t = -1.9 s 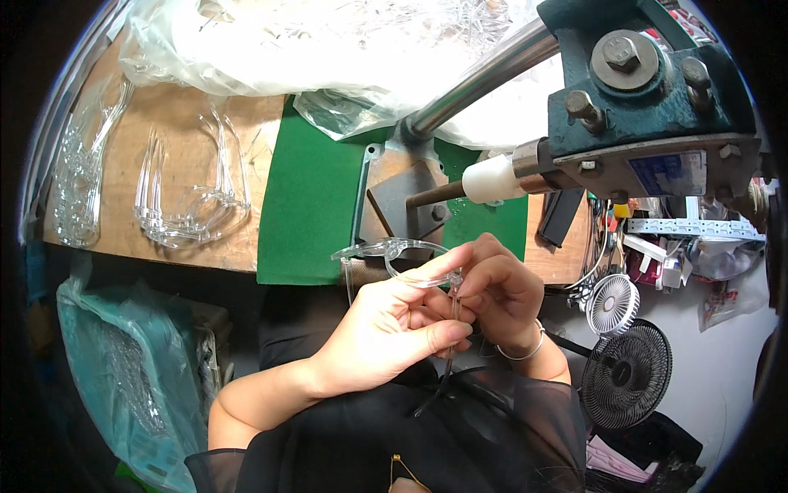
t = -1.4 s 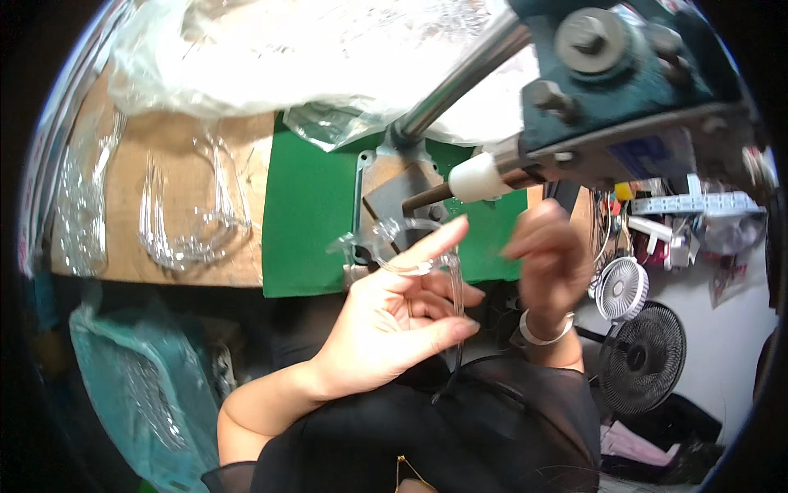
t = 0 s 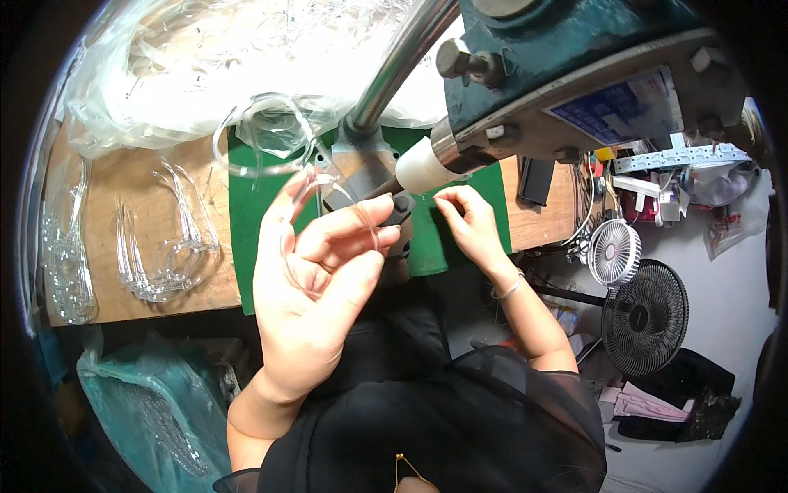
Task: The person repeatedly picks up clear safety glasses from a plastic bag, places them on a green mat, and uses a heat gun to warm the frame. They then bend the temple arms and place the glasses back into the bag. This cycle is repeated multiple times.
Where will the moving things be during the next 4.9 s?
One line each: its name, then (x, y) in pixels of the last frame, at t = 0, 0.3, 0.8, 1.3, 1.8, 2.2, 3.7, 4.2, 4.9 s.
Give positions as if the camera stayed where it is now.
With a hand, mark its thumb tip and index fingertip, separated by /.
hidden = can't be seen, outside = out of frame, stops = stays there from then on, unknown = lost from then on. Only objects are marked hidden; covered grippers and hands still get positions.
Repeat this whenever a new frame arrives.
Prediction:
clear glasses frame: (305, 185) (318, 262) (345, 271) (364, 293) (369, 298) (370, 298) (222, 301) (176, 264) (71, 231)
stack of clear glasses frames: (167, 253) (167, 253) (167, 253) (167, 253) (167, 253) (167, 253) (167, 253) (165, 249) (74, 237)
left hand: (367, 262)/(317, 173) (287, 244)/(311, 239) (390, 283)/(362, 204) (422, 316)/(404, 235) (428, 328)/(411, 242) (429, 328)/(412, 243) (278, 288)/(230, 250) (215, 273)/(164, 226) (64, 218)/(72, 201)
right hand: (439, 202)/(441, 201) (434, 204)/(435, 202) (427, 204)/(432, 203) (414, 297)/(419, 284) (414, 305)/(421, 290) (416, 305)/(420, 291) unknown

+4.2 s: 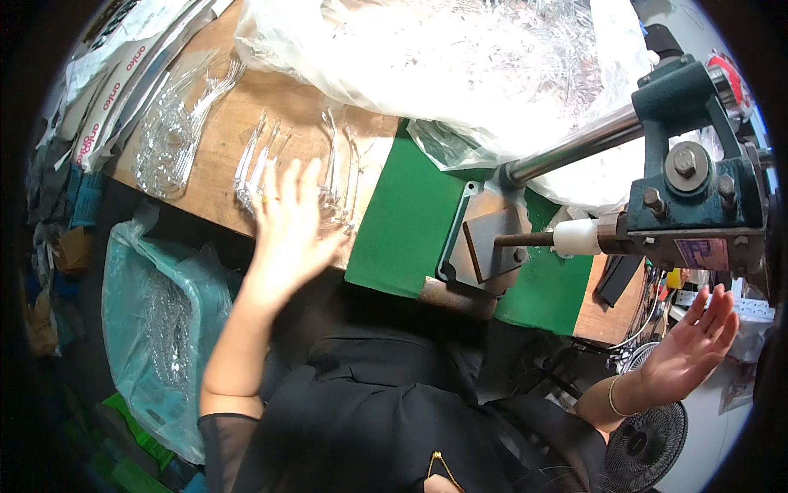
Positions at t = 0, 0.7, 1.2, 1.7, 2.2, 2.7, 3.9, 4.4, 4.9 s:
clear glasses frame: (299, 203) (186, 115) hidden hidden hidden hidden hidden hidden hidden
stack of clear glasses frames: (295, 185) (185, 121) hidden hidden hidden hidden hidden hidden hidden
clear glasses frame: hidden hidden hidden hidden (438, 136) (475, 141) (488, 285) (475, 284) (489, 283)
left hand: (330, 231)/(308, 165) (186, 99)/(201, 90) (341, 44)/(345, 21) (429, 76)/(426, 65) (422, 157)/(445, 122) (470, 129)/(492, 88) (514, 355)/(529, 280) (511, 360)/(525, 281) (519, 358)/(532, 270)
right hand: (714, 361)/(732, 313) (634, 286)/(630, 278) (599, 259)/(596, 254) (563, 293)/(559, 289) (537, 291)/(533, 286) (524, 275)/(537, 248) (521, 328)/(533, 323) (517, 332)/(529, 323) (540, 327)/(551, 311)

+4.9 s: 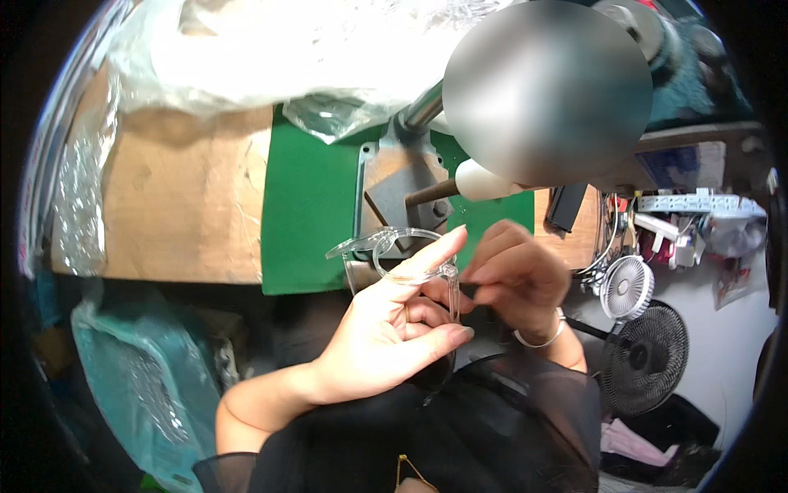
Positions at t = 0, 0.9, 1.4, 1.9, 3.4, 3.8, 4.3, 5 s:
clear glasses frame: (396, 256) (522, 177) (379, 151) (418, 248) (467, 196) (474, 190) (320, 230) (210, 223)
cloth-wrapped press lever: hidden (718, 311) hidden hidden hidden (743, 294) (758, 252) hidden
left hand: (458, 333)/(447, 226) (518, 195)/(487, 143) (403, 234)/(407, 185) (392, 248)/(389, 244) (505, 232)/(487, 147) (509, 213)/(487, 138) (396, 234)/(375, 172) (334, 26)/(326, 26)
right hand: (472, 293)/(481, 271) (674, 492)/(696, 431) (476, 216)/(482, 211) (472, 215)/(477, 214) unknown

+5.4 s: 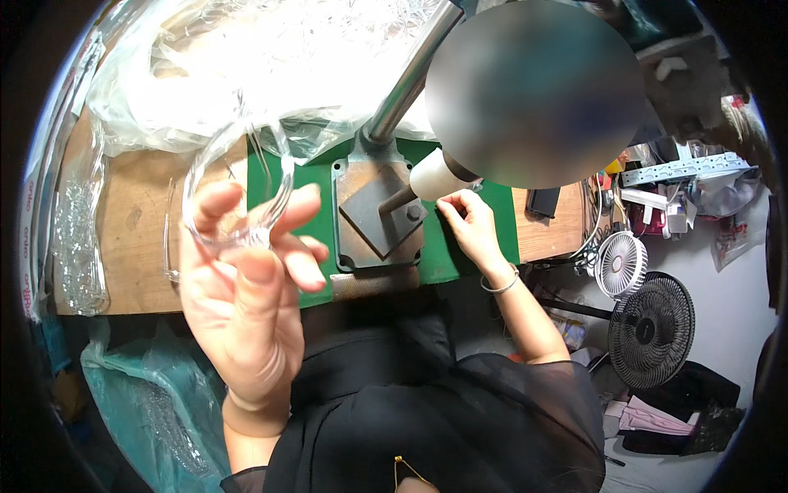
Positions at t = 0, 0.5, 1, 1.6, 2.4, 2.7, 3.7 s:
clear glasses frame: (240, 185) (343, 257) (371, 268) (377, 270) (394, 187) (415, 196) (331, 230)
left hand: (244, 255)/(238, 172) (421, 318)/(393, 226) (432, 329)/(413, 244) (435, 333)/(418, 245) (470, 210)/(425, 135) (475, 198)/(430, 139) (366, 265)/(340, 203)
right hand: (440, 206)/(443, 204) (438, 216)/(444, 214) (422, 294)/(428, 284) (420, 294)/(427, 282) unknown

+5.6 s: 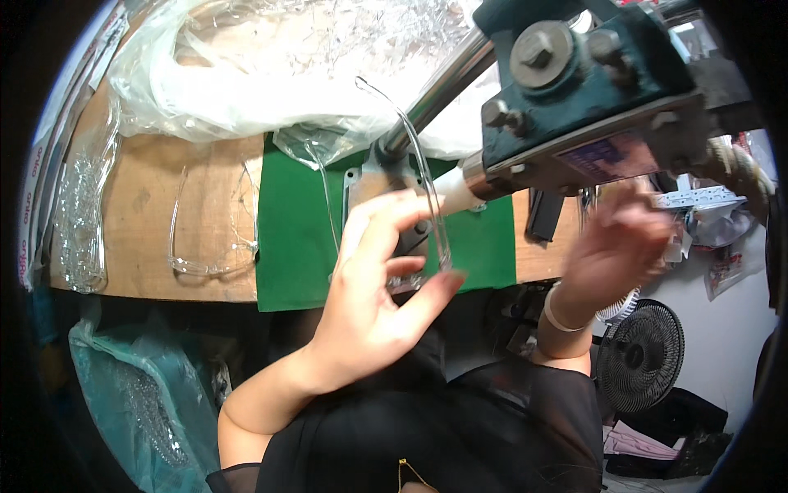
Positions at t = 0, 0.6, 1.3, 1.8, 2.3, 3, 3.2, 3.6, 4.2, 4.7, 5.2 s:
clear glasses frame: (388, 253) (435, 211) (206, 236) (219, 240) stops
clear glasses frame: hidden hidden hidden hidden (244, 41) (327, 227) (351, 238) (379, 268) (384, 269) (386, 269) (417, 197)
cloth-wrapped press lever: (739, 170) (674, 289) (729, 168) (729, 168) (729, 168) (729, 168) hidden hidden hidden hidden (739, 177)
left hand: (450, 280)/(434, 203) (488, 215)/(465, 161) (254, 229)/(241, 226) (298, 68)/(284, 64) (241, 36)/(257, 50) (356, 258)/(349, 202) (420, 291)/(406, 226) (431, 316)/(419, 245) (440, 329)/(426, 251) (443, 326)/(433, 245) (482, 226)/(434, 153)
right hand: (647, 246)/(652, 218) (633, 470)/(656, 410) (738, 320)/(750, 226) (599, 249)/(597, 216) (448, 237)/(455, 215) (445, 224)/(449, 224) (441, 223)/(448, 224) (427, 290)/(438, 280) (430, 300)/(436, 287) (431, 291)/(434, 278) unknown

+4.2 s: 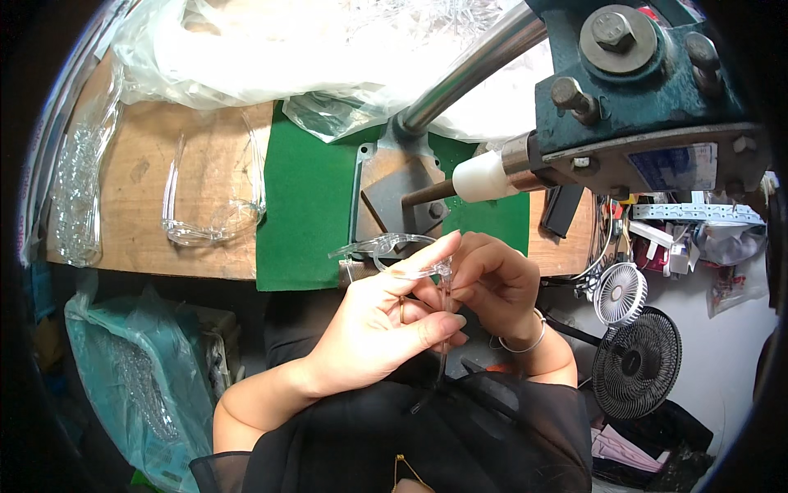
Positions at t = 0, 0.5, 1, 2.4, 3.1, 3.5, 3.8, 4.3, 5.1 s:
clear glasses frame: (398, 256) (400, 257) (443, 179) (383, 246) (379, 289) (385, 287) (387, 286) (439, 191) (261, 275)
left hand: (454, 327)/(444, 239) (458, 325)/(453, 233) (514, 220)/(463, 133) (374, 222)/(393, 229) (441, 323)/(440, 250) (444, 323)/(451, 237) (437, 329)/(443, 240) (500, 215)/(478, 143) (308, 254)/(288, 221)

